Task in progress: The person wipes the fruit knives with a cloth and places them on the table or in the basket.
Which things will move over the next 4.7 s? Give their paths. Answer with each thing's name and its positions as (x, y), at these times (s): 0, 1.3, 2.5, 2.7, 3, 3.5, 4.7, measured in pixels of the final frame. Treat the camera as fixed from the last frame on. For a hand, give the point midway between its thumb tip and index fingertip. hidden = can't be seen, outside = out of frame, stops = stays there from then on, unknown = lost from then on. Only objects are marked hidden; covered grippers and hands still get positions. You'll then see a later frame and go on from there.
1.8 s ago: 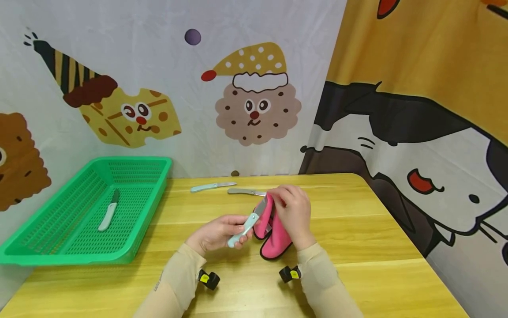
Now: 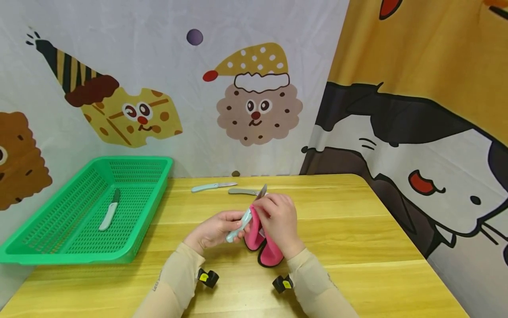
light blue-handled fruit knife: (248, 216) (229, 189) (248, 201) (250, 202) (251, 201) (250, 200) (245, 196)
pink cloth with black trim: (263, 237) (275, 224) (259, 236) (259, 236) (264, 231) (271, 227) (257, 238)
left hand: (248, 225) (228, 194) (247, 202) (249, 204) (245, 203) (238, 205) (238, 200)
right hand: (255, 205) (282, 189) (258, 200) (262, 199) (271, 195) (279, 192) (257, 202)

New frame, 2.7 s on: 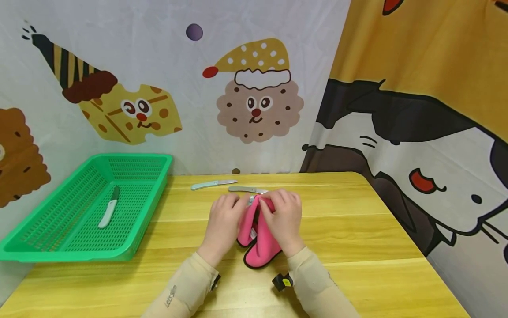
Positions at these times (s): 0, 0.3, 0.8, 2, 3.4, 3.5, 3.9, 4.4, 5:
light blue-handled fruit knife: (250, 201) (251, 199) (250, 198) (245, 195) (249, 199) (247, 198) (237, 191) (240, 191) (251, 200)
pink cloth with black trim: (260, 234) (264, 229) (271, 226) (257, 236) (269, 228) (272, 225) (283, 218) (263, 232) (260, 237)
left hand: (249, 202) (245, 201) (238, 203) (238, 199) (239, 202) (239, 201) (231, 195) (234, 195) (249, 202)
right hand: (262, 198) (271, 194) (280, 190) (258, 200) (280, 189) (283, 188) (290, 184) (265, 196) (260, 198)

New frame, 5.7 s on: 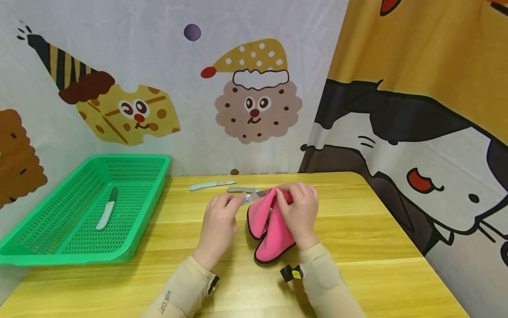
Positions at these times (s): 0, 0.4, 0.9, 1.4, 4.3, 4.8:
light blue-handled fruit knife: (248, 199) (245, 198) (234, 190) (220, 178) (128, 207) (128, 207)
pink cloth with black trim: (271, 226) (279, 222) (296, 215) (299, 214) (306, 210) (307, 210)
left hand: (238, 202) (236, 200) (227, 195) (212, 183) unknown
right hand: (280, 188) (291, 184) (311, 178) (315, 178) (326, 176) (326, 176)

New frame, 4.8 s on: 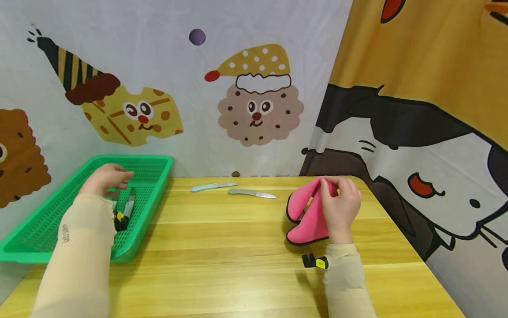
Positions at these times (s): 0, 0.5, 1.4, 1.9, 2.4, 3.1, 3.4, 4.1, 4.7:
gray-green-handled fruit knife: (252, 193) (252, 193) (252, 193) (255, 193) (253, 193) (250, 193) (252, 191) (255, 177) (255, 199)
pink cloth with black trim: (308, 212) (309, 213) (306, 220) (305, 223) (305, 223) (305, 222) (303, 213) (303, 208) (288, 214)
left hand: (130, 168) (167, 145) (250, 182) (251, 191) (248, 199) (244, 199) (249, 197) (257, 183) (256, 202)
right hand: (327, 179) (325, 179) (315, 190) (313, 199) (312, 200) (312, 195) (319, 184) (321, 178) (299, 183)

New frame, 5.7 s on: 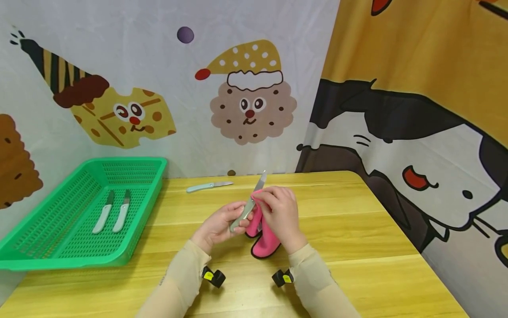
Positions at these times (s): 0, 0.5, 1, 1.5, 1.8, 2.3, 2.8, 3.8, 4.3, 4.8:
pink cloth with black trim: (264, 230) (272, 225) (276, 221) (269, 226) (261, 234) (260, 234) (268, 227) (274, 220) (265, 235) (269, 232)
left hand: (250, 208) (255, 217) (252, 212) (250, 207) (249, 208) (249, 208) (252, 217) (248, 207) (252, 213) (256, 216)
right hand: (255, 198) (269, 190) (284, 185) (268, 190) (253, 199) (253, 199) (267, 193) (279, 184) (256, 199) (262, 195)

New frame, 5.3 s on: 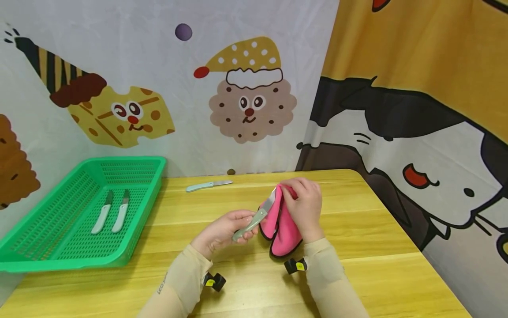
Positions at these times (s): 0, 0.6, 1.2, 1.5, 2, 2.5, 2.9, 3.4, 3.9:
gray-green-handled fruit knife: (259, 216) (247, 195) (241, 185) (246, 191) (250, 197) (251, 199) (254, 201) (244, 194) (237, 185)
pink cloth with black trim: (280, 223) (279, 216) (266, 225) (259, 231) (262, 231) (263, 230) (277, 219) (283, 213) (276, 217)
left hand: (260, 220) (247, 201) (236, 192) (241, 195) (247, 201) (248, 204) (247, 206) (239, 200) (232, 193)
right hand: (283, 184) (289, 181) (268, 190) (261, 194) (261, 194) (265, 191) (285, 183) (294, 179) (285, 181)

